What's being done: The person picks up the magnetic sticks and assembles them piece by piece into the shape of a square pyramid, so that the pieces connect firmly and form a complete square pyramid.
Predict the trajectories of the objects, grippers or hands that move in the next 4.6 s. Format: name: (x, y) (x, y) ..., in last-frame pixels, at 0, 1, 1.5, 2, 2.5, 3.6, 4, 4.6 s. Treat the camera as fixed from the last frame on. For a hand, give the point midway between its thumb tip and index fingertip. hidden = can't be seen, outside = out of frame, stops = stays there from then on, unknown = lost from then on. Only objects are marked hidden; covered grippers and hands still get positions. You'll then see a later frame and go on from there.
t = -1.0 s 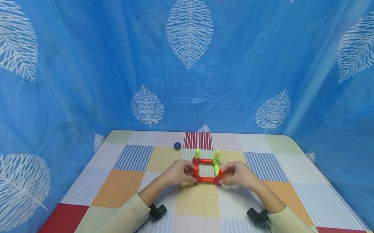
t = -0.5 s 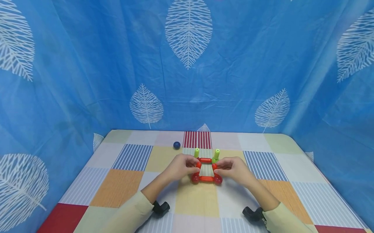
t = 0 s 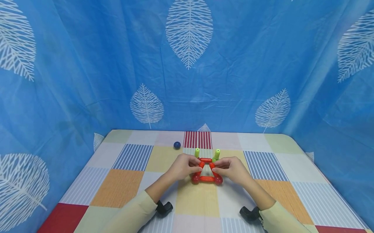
dark blue magnetic ball: (177, 145) (177, 145) (177, 145) (177, 145) (177, 145) (177, 145) (180, 146) (199, 153)
left hand: (203, 169) (203, 159) (204, 160) (194, 153) (182, 144) (180, 145) (183, 146) (203, 154)
right hand: (214, 169) (215, 160) (213, 161) (217, 162) (219, 173) (220, 182) stops

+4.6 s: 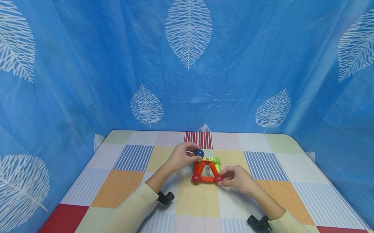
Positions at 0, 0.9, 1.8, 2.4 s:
dark blue magnetic ball: (199, 153) (208, 160) stops
left hand: (203, 154) (211, 161) (204, 173) (198, 180)

